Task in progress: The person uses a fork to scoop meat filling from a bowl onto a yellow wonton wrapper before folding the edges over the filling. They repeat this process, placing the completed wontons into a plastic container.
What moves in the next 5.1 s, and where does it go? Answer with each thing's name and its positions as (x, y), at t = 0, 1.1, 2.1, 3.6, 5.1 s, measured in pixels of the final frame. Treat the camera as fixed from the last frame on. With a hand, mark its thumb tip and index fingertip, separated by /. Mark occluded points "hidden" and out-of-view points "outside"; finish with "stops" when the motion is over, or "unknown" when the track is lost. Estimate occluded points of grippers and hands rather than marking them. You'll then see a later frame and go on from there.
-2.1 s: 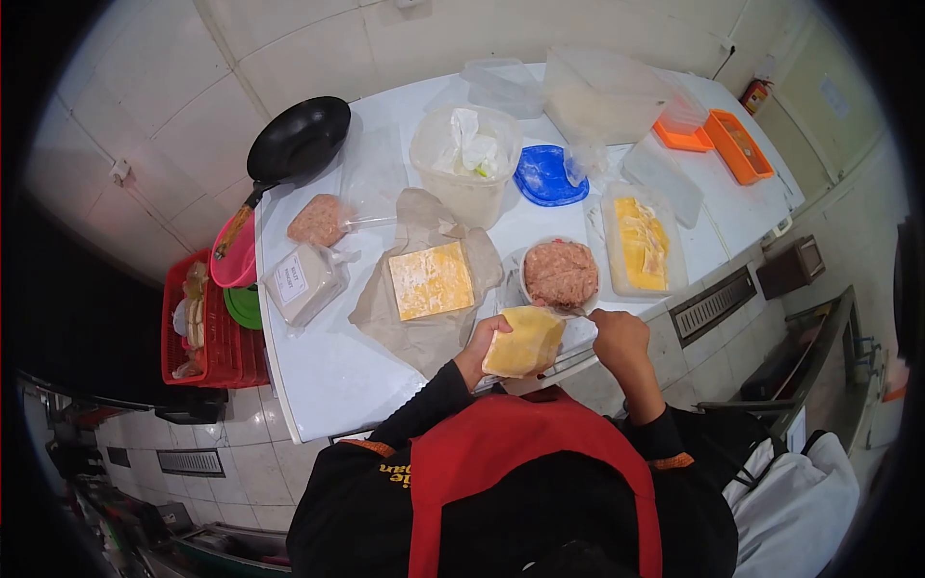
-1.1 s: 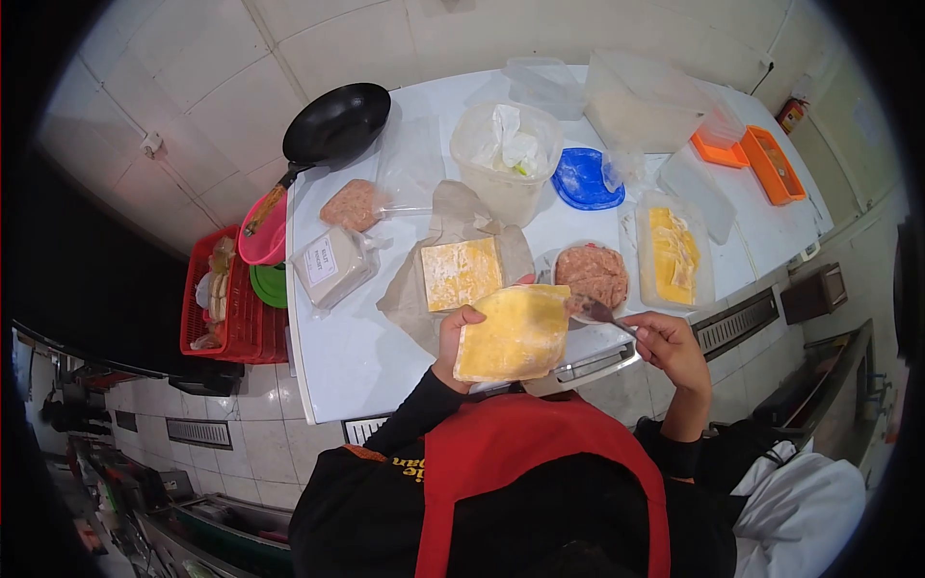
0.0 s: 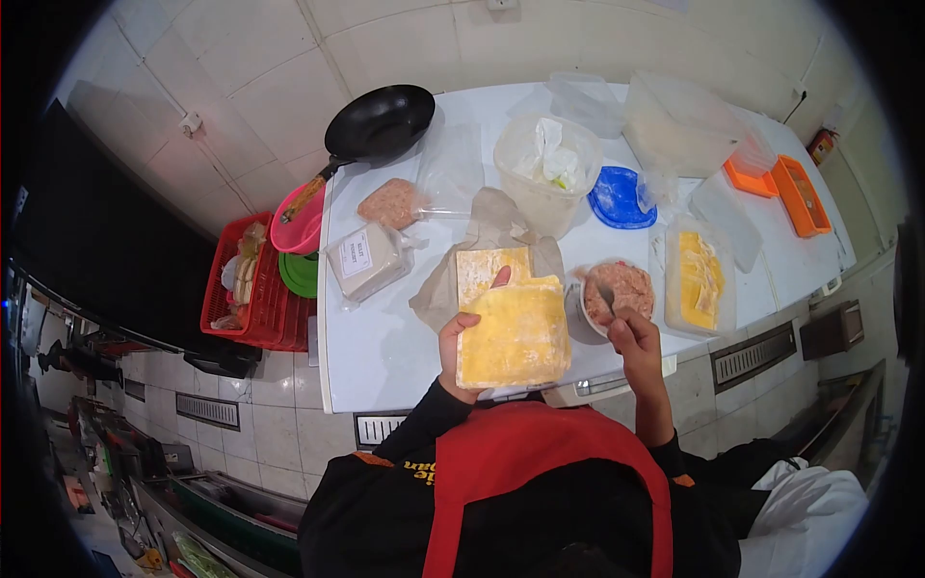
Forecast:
metal fork: (611, 308) (631, 319) (600, 287) (572, 318) (625, 315)
thin bunch of yellow wonton wrappers: (512, 335) (517, 344) (518, 337) (509, 341) (571, 317)
left hand: (473, 321)/(510, 274) (480, 321)/(534, 284) (488, 324)/(527, 271) (479, 333)/(520, 271) (551, 293)/(581, 258)
right hand: (606, 325)/(600, 325) (630, 334)/(623, 327) (571, 323)/(583, 319) (559, 329)/(573, 325) (644, 337)/(647, 332)

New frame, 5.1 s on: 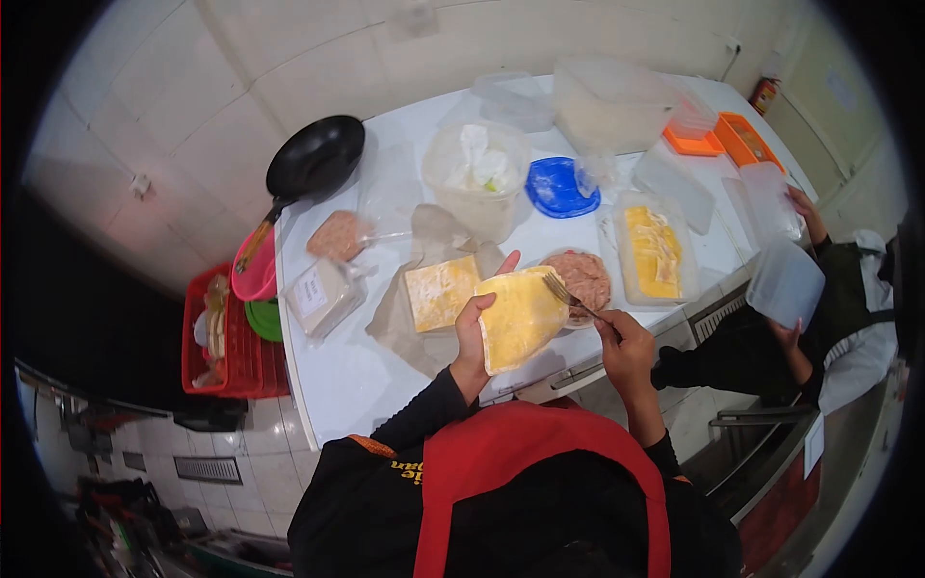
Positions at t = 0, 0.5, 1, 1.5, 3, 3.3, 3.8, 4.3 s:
metal fork: (577, 303) (604, 293) (593, 288) (601, 286) (602, 303) stops
thin bunch of yellow wonton wrappers: (519, 316) (556, 296) (545, 302) (530, 299) (524, 291) (523, 292) (518, 293) (502, 285)
left hand: (493, 297)/(520, 257) (535, 277)/(549, 246) (524, 287)/(528, 256) (510, 282)/(526, 249) (505, 268)/(535, 242) (502, 270)/(532, 246) (495, 269)/(529, 246) (471, 259)/(504, 232)
right hand: (600, 321)/(603, 315) (624, 310)/(624, 307) (619, 298)/(614, 289) (618, 297)/(615, 290) (616, 318)/(615, 308) stops

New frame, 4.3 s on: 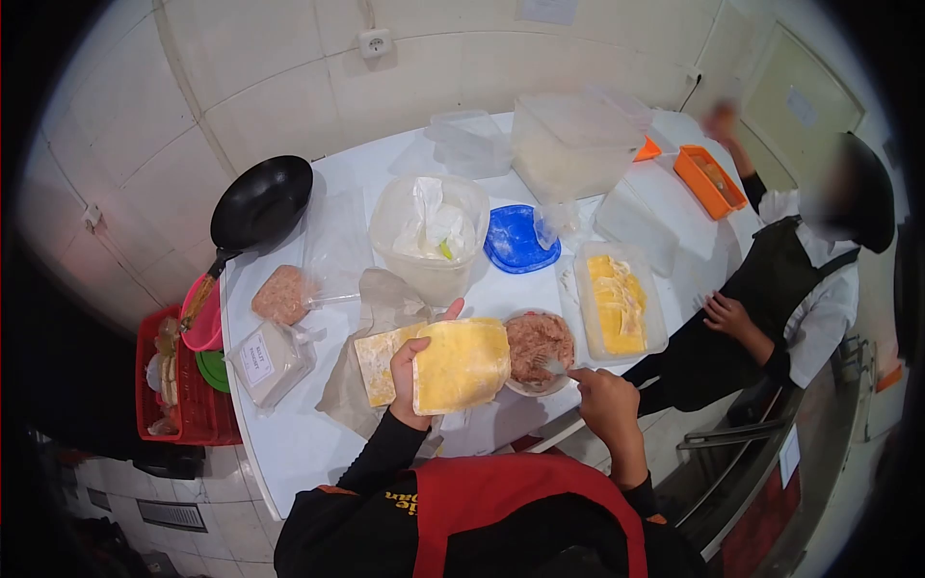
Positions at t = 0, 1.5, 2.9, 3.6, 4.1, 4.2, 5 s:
metal fork: (565, 371) hidden (575, 372) (557, 389) (540, 391) (548, 390) (552, 390)
thin bunch of yellow wonton wrappers: (461, 366) (532, 363) (450, 376) (461, 405) (477, 400) stops
left hand: (425, 340)/(460, 304) (465, 338)/(525, 334) (400, 374)/(447, 335) (444, 394)/(471, 386) (464, 383)/(489, 379) stops
right hand: (583, 389)/(575, 376) (576, 362)/(563, 344) (595, 394)/(585, 376) (578, 411)/(567, 396) (570, 415)/(555, 394) (579, 414)/(562, 395) (580, 407)/(565, 392)

